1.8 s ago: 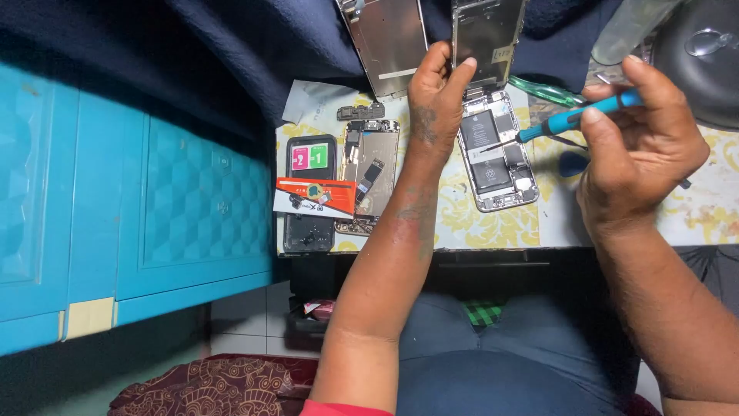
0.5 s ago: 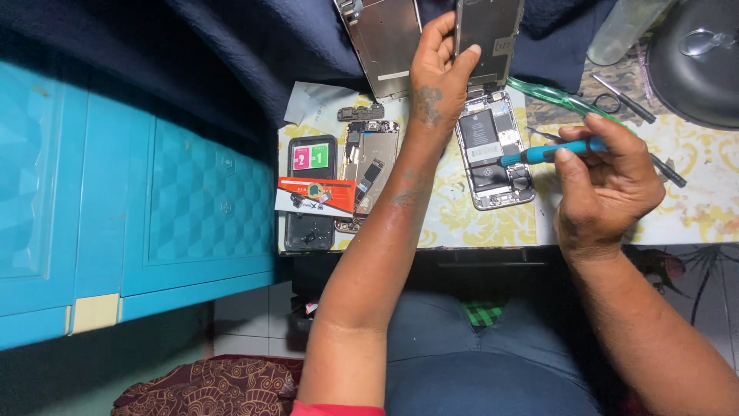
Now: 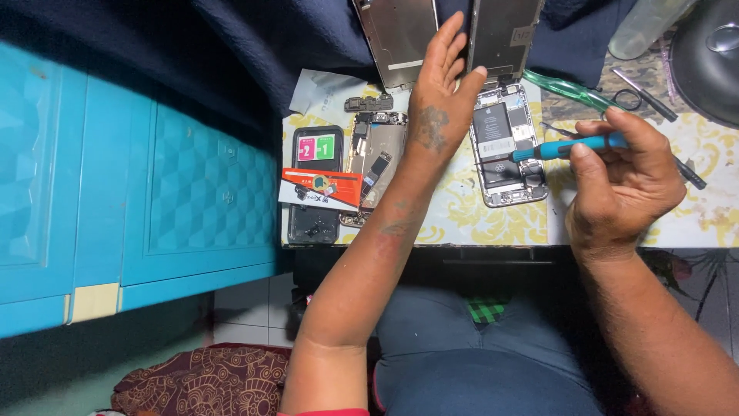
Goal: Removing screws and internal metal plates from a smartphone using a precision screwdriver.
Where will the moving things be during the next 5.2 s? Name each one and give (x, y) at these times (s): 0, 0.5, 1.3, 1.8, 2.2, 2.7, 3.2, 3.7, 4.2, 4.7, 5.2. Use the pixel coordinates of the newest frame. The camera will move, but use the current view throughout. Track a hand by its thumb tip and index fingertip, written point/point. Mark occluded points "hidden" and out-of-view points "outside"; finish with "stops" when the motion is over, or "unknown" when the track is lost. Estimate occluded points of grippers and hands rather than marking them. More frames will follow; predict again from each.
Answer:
blue precision screwdriver: (552, 150) (529, 149) (441, 110) (433, 110) (433, 112) (433, 112) (474, 102) (608, 105) (568, 65) stops
black-framed phone screen panel: (503, 35) (503, 35) (503, 35) (503, 35) (503, 35) (503, 35) (503, 35) (503, 35) (503, 35) (510, 12) (516, 23)
left hand: (480, 69)/(454, 17) (361, 172)/(363, 155) (407, 155)/(392, 138) (402, 145)/(394, 141) (400, 143)/(392, 138) (399, 140)/(396, 140) (373, 138)/(385, 121) (502, 186)/(489, 150) (485, 91)/(466, 46) (494, 49)/(472, 13) (484, 50)/(483, 32)
right hand: (578, 147)/(611, 115) (557, 144)/(583, 109) (457, 97)/(463, 65) (450, 97)/(453, 68) (451, 99)/(453, 68) (452, 98)/(455, 67) (498, 88)/(521, 50) (635, 95)/(683, 46) (592, 44)/outside (589, 43)/outside (596, 44)/(611, 3)

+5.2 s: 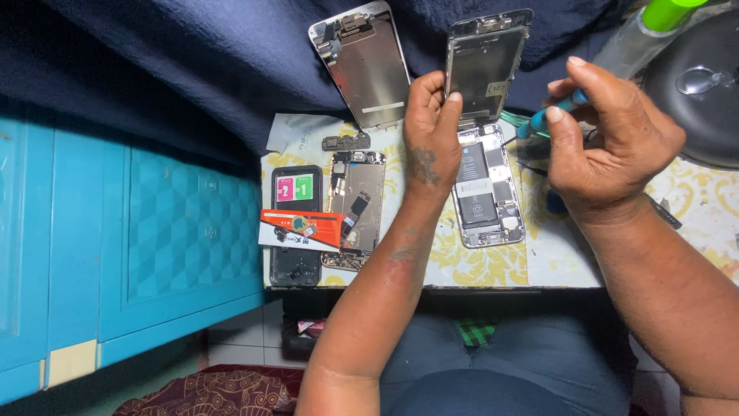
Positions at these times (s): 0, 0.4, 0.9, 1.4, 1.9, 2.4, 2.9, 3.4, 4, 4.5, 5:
blue precision screwdriver: (540, 120) (535, 124) (531, 123) (531, 122) (528, 122) (530, 122) (532, 121) (531, 121) (533, 121) (529, 121) (506, 124)
left hand: (456, 95)/(454, 77) (452, 98)/(459, 95) (453, 99)/(458, 92) (454, 97)/(460, 87) stops
right hand: (562, 101)/(574, 65) (553, 109)/(562, 75) (547, 105)/(558, 71) (551, 103)/(562, 67) (546, 105)/(554, 71) (548, 103)/(561, 65) (552, 101)/(564, 62) (550, 101)/(564, 64) (552, 100)/(565, 63) (548, 102)/(558, 64) (525, 112)/(505, 77)

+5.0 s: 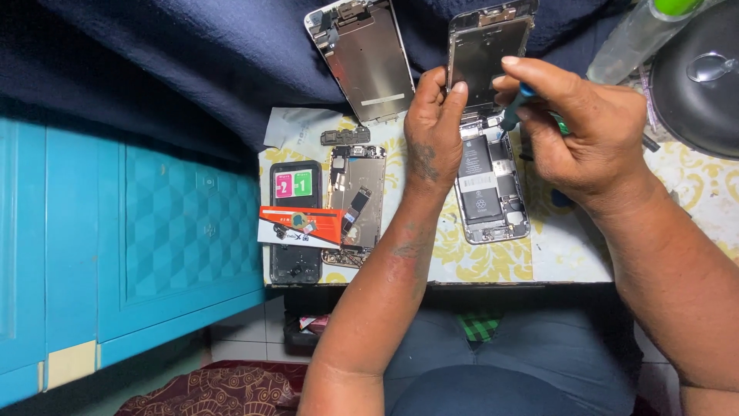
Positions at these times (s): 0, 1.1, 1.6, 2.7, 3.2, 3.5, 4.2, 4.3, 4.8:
right hand: (532, 102)/(512, 65) (522, 87)/(519, 71) (532, 90)/(531, 46) (534, 100)/(546, 48) (536, 104)/(531, 65) (538, 99)/(536, 61) (539, 95)/(533, 60) (537, 93)/(527, 67) (535, 96)/(532, 48)

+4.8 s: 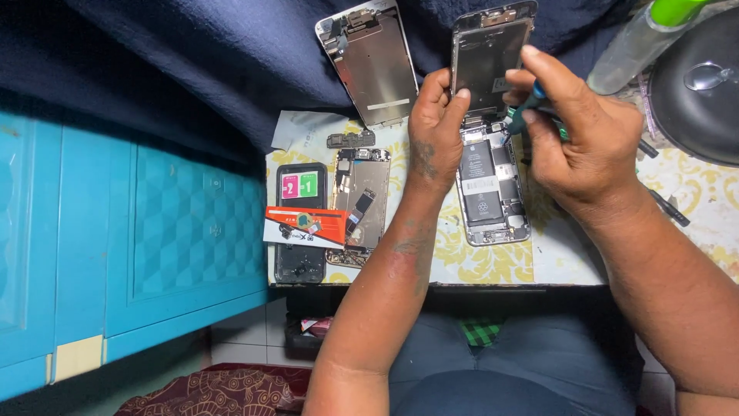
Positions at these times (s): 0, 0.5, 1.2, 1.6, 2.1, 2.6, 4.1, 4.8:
blue precision screwdriver: (521, 116) (518, 124) (527, 116) (529, 115) (520, 117) (521, 115) (537, 114) (556, 108)
left hand: (465, 91)/(471, 73) (465, 91)/(469, 75) (465, 90)/(471, 74) (465, 90)/(469, 73) (465, 91)/(471, 73) (464, 92)/(470, 75) (465, 92)/(466, 68) (467, 95)/(447, 57)
right hand: (534, 101)/(531, 55) (524, 105)/(524, 63) (536, 102)/(545, 46) (541, 102)/(540, 58) (533, 108)/(529, 56) (515, 110)/(520, 71) (549, 95)/(559, 55) (573, 92)/(601, 46)

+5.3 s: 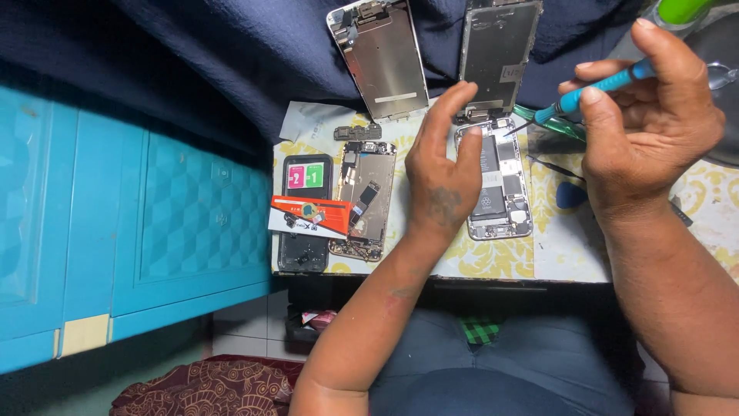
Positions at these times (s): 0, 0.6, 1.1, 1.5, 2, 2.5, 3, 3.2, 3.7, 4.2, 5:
blue precision screwdriver: (574, 99) (576, 102) (576, 104) (576, 104) (558, 111) (558, 116) (558, 116) (556, 118) (559, 117) (567, 113) (543, 111)
left hand: (471, 132)/(474, 89) (494, 154)/(484, 143) (497, 153)/(487, 148) (496, 154)/(490, 151) (483, 157)/(477, 164) (390, 164)/(387, 162) (392, 163)/(388, 162) (392, 164)/(389, 160) (390, 162)/(390, 160) (412, 150)/(420, 136) (473, 99)/(459, 60)
right hand: (593, 86)/(634, 32) (595, 94)/(651, 24) (593, 90)/(648, 23) (594, 89)/(648, 25) (572, 98)/(618, 36) (574, 102)/(618, 37) (573, 102)/(614, 38) (572, 102)/(612, 39) (575, 100)/(615, 41) (586, 99)/(616, 46) (557, 97)/(572, 56)

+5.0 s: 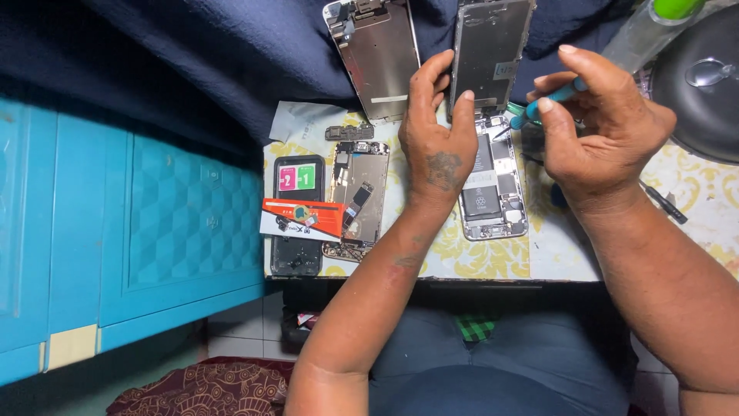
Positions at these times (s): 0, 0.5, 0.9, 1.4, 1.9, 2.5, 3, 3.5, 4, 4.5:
blue precision screwdriver: (536, 110) (534, 111) (531, 110) (529, 110) (529, 110) (529, 111) (518, 113) (512, 94) (514, 107) (511, 116)
right hand: (550, 95)/(565, 54) (550, 95)/(564, 55) (546, 95)/(558, 58) (546, 97)/(559, 59) (546, 96)/(556, 60) (546, 95)/(556, 58) (534, 93)/(539, 58) (520, 97)/(505, 59) (516, 100)/(492, 76) (530, 85)/(528, 46)

